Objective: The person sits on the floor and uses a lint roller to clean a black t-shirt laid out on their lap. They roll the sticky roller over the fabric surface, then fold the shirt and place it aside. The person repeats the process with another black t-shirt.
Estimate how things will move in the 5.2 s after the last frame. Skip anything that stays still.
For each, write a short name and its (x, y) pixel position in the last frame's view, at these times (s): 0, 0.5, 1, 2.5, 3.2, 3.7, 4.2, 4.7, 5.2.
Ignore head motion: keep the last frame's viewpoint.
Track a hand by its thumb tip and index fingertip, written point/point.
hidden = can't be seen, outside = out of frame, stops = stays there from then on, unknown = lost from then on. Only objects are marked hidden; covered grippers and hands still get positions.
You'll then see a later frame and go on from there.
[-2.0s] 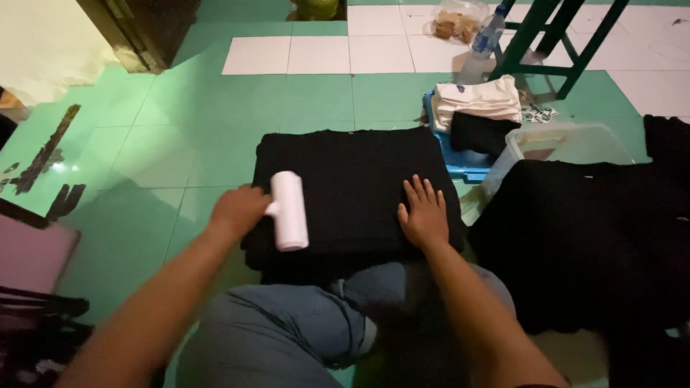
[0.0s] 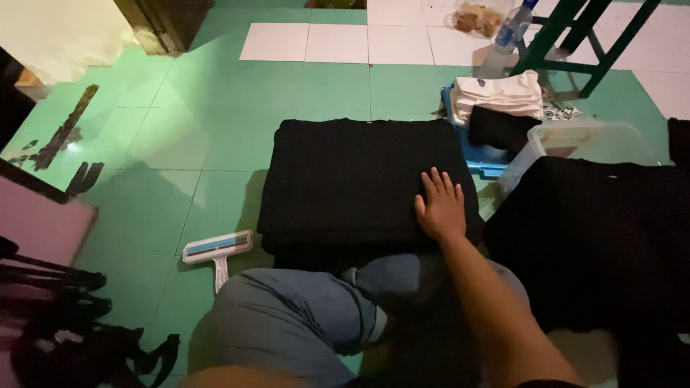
right hand: (417, 197)/(423, 175) (419, 197)/(424, 176) (419, 197)/(425, 175) (446, 195)/(476, 183) (400, 174)/(412, 150) (459, 190)/(467, 198) (412, 175)/(415, 154) (435, 138)/(437, 127) (469, 161)/(467, 156)

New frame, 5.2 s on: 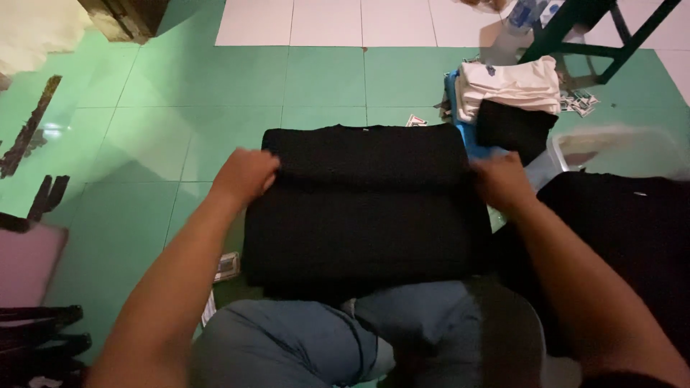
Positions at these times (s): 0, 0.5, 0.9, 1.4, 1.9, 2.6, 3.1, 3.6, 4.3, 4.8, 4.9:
black t-shirt with yellow patch: (367, 205) (365, 212) (365, 219) (365, 222) (376, 283) (374, 274) (374, 271) (372, 269) (372, 260) (373, 260) (375, 254)
left hand: (272, 176)/(268, 172) (251, 259)/(249, 260) (249, 267)/(247, 265) (248, 277)/(248, 268) (240, 323)/(245, 322) (248, 295)/(246, 287) (252, 270)/(251, 270) (260, 248)/(259, 252) (249, 238)/(242, 235) (251, 228)/(237, 228) (237, 223)/(235, 223)
right hand: (475, 177)/(473, 171) (495, 262)/(484, 247) (500, 273)/(486, 251) (499, 269)/(490, 257) (528, 282)/(528, 301) (503, 273)/(499, 271) (489, 264)/(501, 273) (487, 244)/(490, 248) (490, 226)/(491, 222) (512, 218)/(508, 209) (523, 210)/(514, 196)

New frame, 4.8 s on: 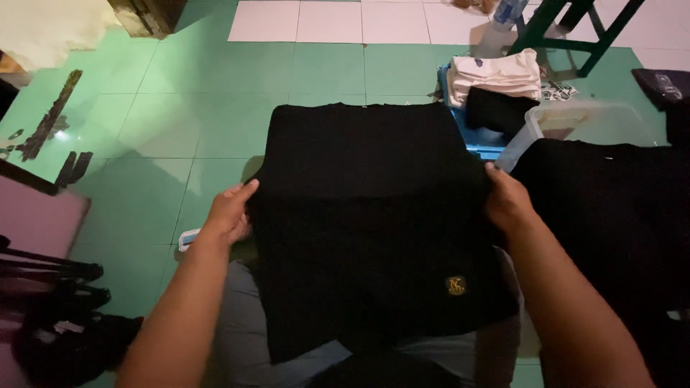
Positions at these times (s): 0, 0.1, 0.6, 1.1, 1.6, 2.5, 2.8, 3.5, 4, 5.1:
black t-shirt with yellow patch: (373, 213) (374, 207) (378, 165) (378, 27) (363, 168) (366, 179) (366, 178) (365, 192) (363, 188) (364, 184)
left hand: (267, 176)/(253, 183) (256, 169)/(252, 175) (203, 88)/(201, 93) (177, 7)/(173, 1) (247, 222)/(249, 226) (247, 241)/(251, 235) (260, 177)/(254, 165) (288, 148)/(285, 143) (277, 134)/(273, 132) (277, 133)/(273, 129)
right hand: (495, 172)/(492, 169) (504, 164)/(498, 155) (535, 112)/(537, 85) (573, 55)/(574, 37) (487, 209)/(495, 206) (495, 231)/(483, 219) (459, 160)/(460, 156) (448, 149)/(450, 136) (447, 128)/(450, 128) (447, 127)/(454, 124)

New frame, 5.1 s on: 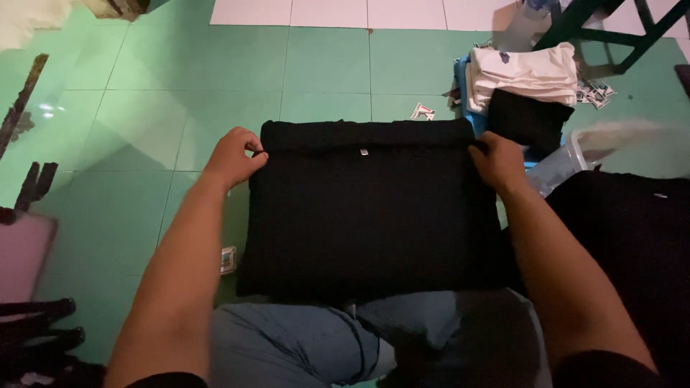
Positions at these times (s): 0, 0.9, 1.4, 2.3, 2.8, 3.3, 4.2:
left hand: (265, 157)/(260, 153) (264, 137)/(258, 132) (285, 139)/(271, 118) (316, 222)/(303, 193) (319, 222)/(306, 192) (318, 221)/(305, 191) (350, 219)/(331, 190)
right hand: (469, 149)/(477, 144) (479, 130)/(484, 135) (454, 133)/(454, 126) (489, 280)/(493, 269) outside outside/(578, 379) (362, 238)/(381, 206)

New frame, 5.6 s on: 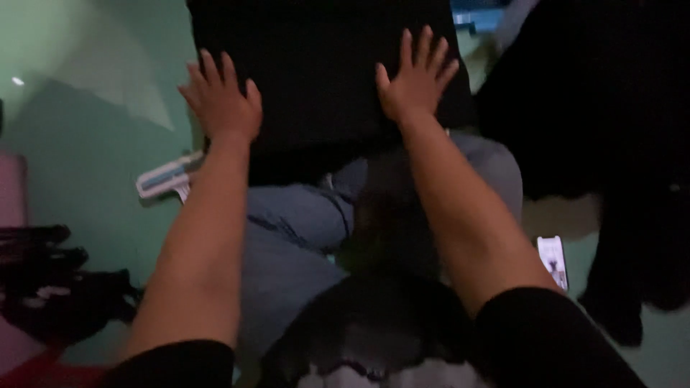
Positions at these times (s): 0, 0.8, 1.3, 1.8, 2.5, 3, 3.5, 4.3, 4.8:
black t-shirt with yellow patch: (329, 65) (329, 65) (329, 65) (332, 59) stops
left hand: (250, 81)/(223, 54) (260, 37)/(239, 9) (287, 169)/(275, 113) (264, 143)/(262, 116) (214, 83)/(219, 66) (211, 116)/(215, 99) (225, 139)/(227, 128) (219, 125)/(222, 112) (225, 130)/(227, 118)
right hand: (380, 66)/(409, 31) (403, 6)/outside (393, 145)/(382, 83) (429, 109)/(406, 89) (381, 133)/(381, 91) (408, 96)/(405, 87) (557, 59)/(570, 30) (394, 150)/(380, 125) outside

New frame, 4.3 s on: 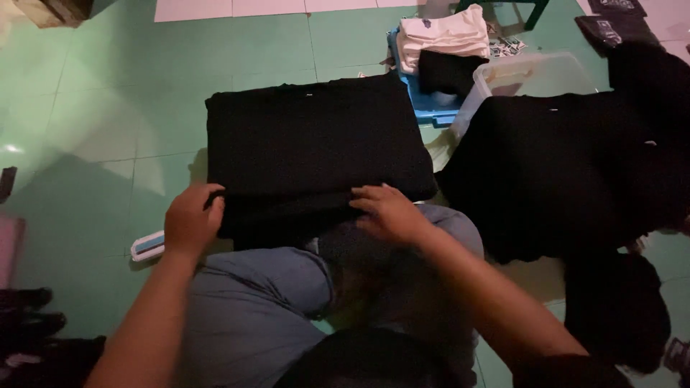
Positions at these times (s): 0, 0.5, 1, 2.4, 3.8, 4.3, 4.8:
black t-shirt with yellow patch: (315, 142) (315, 143) (317, 141) (311, 140) hidden (616, 158) (557, 173)
crumpled black garment: (653, 167) (652, 163) hidden (626, 300) stops
right hand: (369, 222)/(357, 201) (626, 189)/(680, 171) unknown

